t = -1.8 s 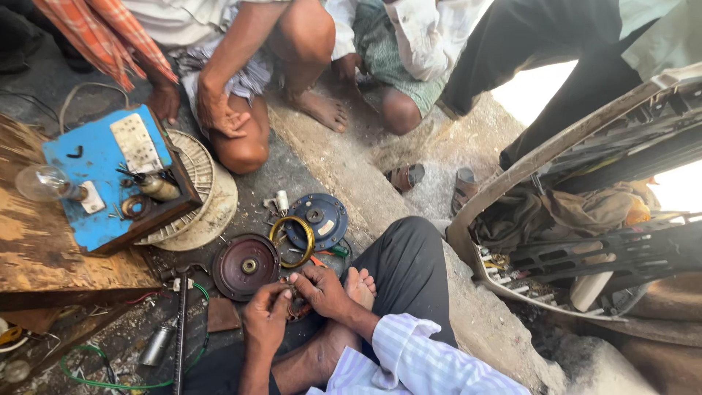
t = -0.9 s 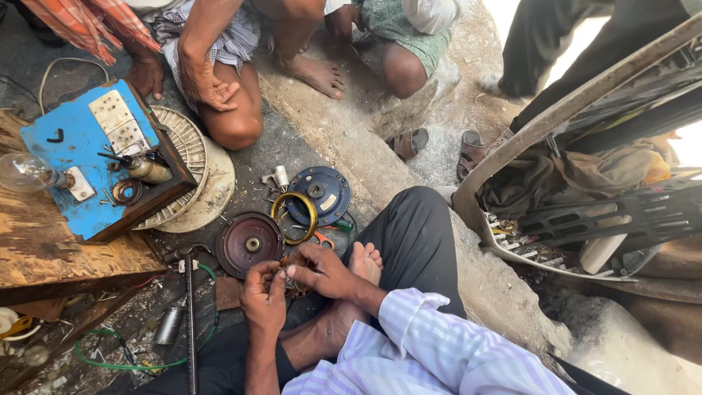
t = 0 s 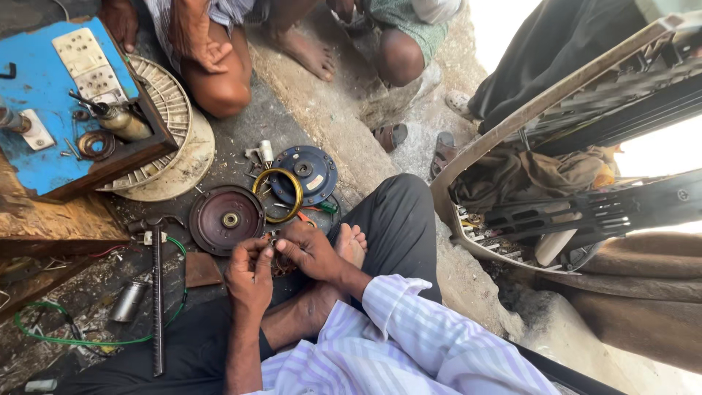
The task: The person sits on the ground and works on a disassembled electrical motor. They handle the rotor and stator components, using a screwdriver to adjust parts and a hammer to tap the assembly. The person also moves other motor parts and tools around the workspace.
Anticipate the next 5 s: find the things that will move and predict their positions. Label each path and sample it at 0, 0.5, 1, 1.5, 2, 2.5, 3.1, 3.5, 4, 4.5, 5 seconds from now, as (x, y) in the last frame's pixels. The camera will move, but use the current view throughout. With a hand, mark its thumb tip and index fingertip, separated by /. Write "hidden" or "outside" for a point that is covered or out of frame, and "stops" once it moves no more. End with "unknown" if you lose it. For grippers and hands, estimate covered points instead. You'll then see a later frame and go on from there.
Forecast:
small metal bolt: (272, 240) (210, 220) (136, 196) (47, 167) stops
left hand: (268, 251)/(263, 244) (39, 197)/(30, 198) (78, 190)/(55, 176) (93, 187)/(52, 169) (179, 276)/(160, 267) (217, 279)/(242, 260) (280, 263)/(265, 251) (192, 285)/(202, 250) (266, 257)/(257, 248) (264, 257)/(253, 252) (242, 257)/(228, 249)
right hand: (278, 250)/(279, 242) (281, 251)/(284, 227) (288, 238)/(289, 219) (293, 231)/(303, 204) (366, 204)/(317, 187) (333, 203)/(295, 211) (349, 188)/(300, 191) (382, 176)/(309, 178) (277, 260)/(280, 236) (273, 252)/(280, 243) (271, 277)/(277, 264)

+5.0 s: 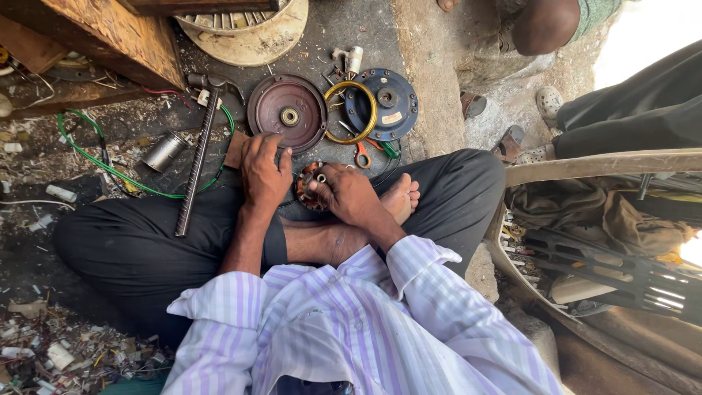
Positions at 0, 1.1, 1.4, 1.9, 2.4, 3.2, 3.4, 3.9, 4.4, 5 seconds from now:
blue motor cover: (382, 104) (382, 104) (382, 104) (382, 104) (382, 104) (374, 103) (375, 101) (428, 90) (437, 87) (425, 87)
gold metal ring: (349, 112) (300, 116) (283, 123) (282, 118) (282, 120) (288, 109) stops
left hand: (287, 151)/(279, 136) (261, 143)/(249, 134) (260, 143)/(248, 135) (262, 143)/(250, 133) (256, 143)/(246, 133) (257, 141)/(246, 131) (255, 139)/(246, 130) (277, 130)/(271, 117) (349, 73)/(347, 54) (341, 83)/(344, 71)
right hand: (311, 185)/(319, 175) (326, 106)/(334, 91) (306, 111)/(310, 104) (301, 123)/(297, 105) (277, 130)/(284, 127) (360, 142)/(383, 92) (361, 138)/(387, 91) (468, 88)/(442, 79) (487, 85)/(448, 80) (466, 82)/(443, 81)

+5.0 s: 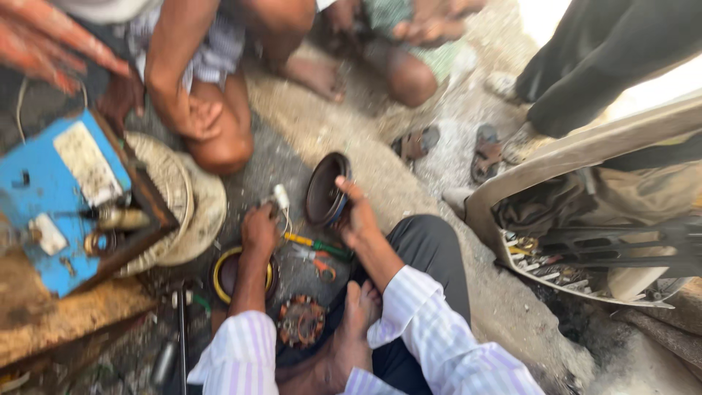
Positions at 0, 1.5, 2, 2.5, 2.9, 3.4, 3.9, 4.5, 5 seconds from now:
blue motor cover: (327, 190) (322, 206) (335, 208) (328, 210) (326, 208) (325, 201) stops
white capacitor with wires and bracket: (280, 197) (280, 197) (280, 197) (280, 197) (280, 197) (280, 197) (280, 197) (283, 202) (251, 267)
left hand: (274, 220)/(271, 210) (249, 280)/(246, 274) (237, 281)/(238, 284) (234, 288)/(232, 281) (240, 286)/(238, 276) (282, 215)/(275, 210) (260, 277)/(254, 269) (268, 200)/(268, 196) (247, 279)/(235, 275)
right hand: (341, 180)/(331, 183) (335, 192)/(324, 203) (339, 198)/(360, 187) (323, 216)/(334, 185) (322, 208)/(329, 184) (322, 198)/(330, 173) (318, 198)/(333, 166) (317, 196)/(325, 187) (311, 210)/(316, 168)

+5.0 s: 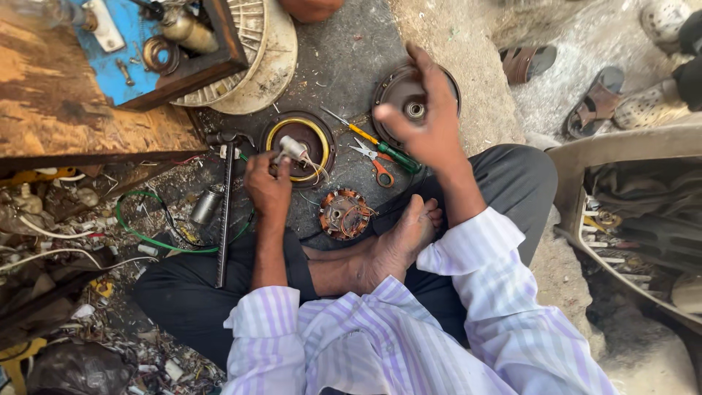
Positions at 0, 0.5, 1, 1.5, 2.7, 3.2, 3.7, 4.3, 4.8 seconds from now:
maroon motor housing: (297, 149) (297, 146) (306, 135) (332, 79) hidden (339, 90) (340, 81) (342, 69) (337, 68)
blue motor cover: (416, 108) (416, 104) (429, 108) (430, 114) (437, 116) stops
gold metal ring: (297, 149) (297, 149) (305, 134) (332, 76) (320, 100) (320, 100) (320, 100) (335, 64) (327, 61)
white capacitor with wires and bracket: (293, 148) (293, 145) (304, 134) (333, 62) hidden hidden (331, 79) (346, 55) (340, 51)
left hand: (287, 160)/(275, 152) (285, 158)/(265, 162) (287, 149)/(284, 164) (314, 90)/(302, 104) (293, 233)/(288, 230) (296, 233)/(295, 219) (302, 227)/(296, 221) (343, 86)/(314, 56) (349, 96)/(299, 41)
right hand: (387, 110)/(414, 54) (427, 111)/(464, 75) (461, 108)/(475, 95) (462, 108)/(475, 97) unknown

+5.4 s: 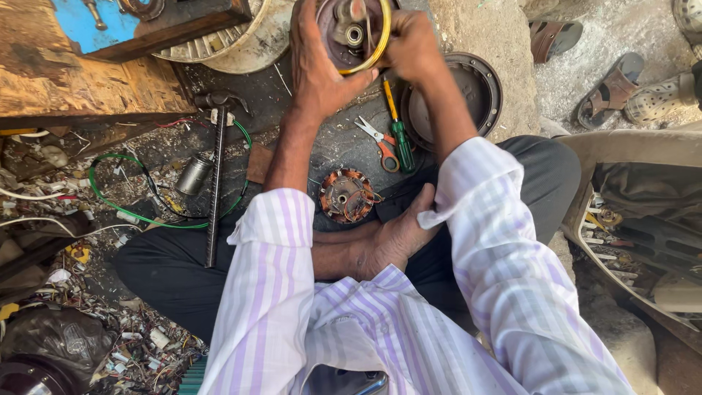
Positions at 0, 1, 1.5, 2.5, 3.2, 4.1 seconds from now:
blue motor cover: (452, 102) (452, 102) (441, 102) (303, 38) (320, 49) (321, 32)
left hand: (370, 70)/outside (375, 85)/(316, 2) (291, 216)/(274, 190) (296, 214)/(284, 198) (298, 212)/(287, 195) (335, 228)/(317, 179)
right hand: (372, 43)/(370, 38) (389, 37)/(413, 13) (464, 98)/(488, 77) (330, 65)/(326, 63) (351, 109)/(341, 94) (357, 90)/(359, 56)

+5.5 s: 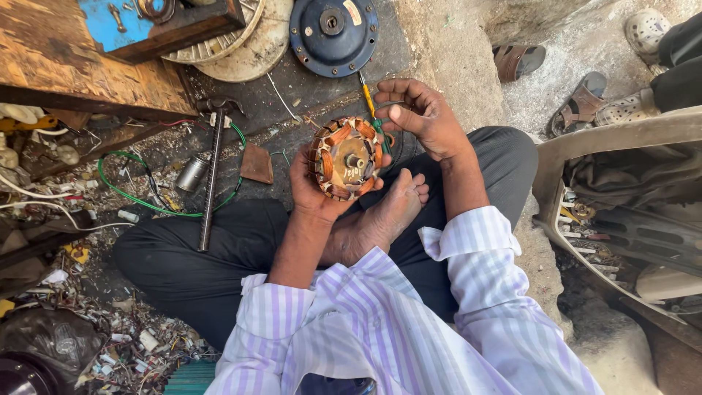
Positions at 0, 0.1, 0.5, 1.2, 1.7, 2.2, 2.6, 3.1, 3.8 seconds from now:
copper-wound motor stator: (348, 158) (344, 155) (347, 145) (330, 161) (336, 158) stops
left hand: (310, 138)/(358, 123) (306, 136)/(348, 118) (304, 132)/(322, 116) (326, 148)/(308, 126) (290, 184)/(268, 156) (284, 206)/(276, 192) (279, 210)/(273, 203) (286, 212)/(281, 205) (285, 210)/(279, 204)
right hand: (391, 112)/(383, 86) (394, 122)/(378, 89) (363, 172)/(345, 106) (401, 90)/(406, 80) (396, 97)/(402, 86) (382, 126)/(390, 107) (375, 146)/(374, 130) (372, 149)/(376, 130) (380, 146)/(377, 128)

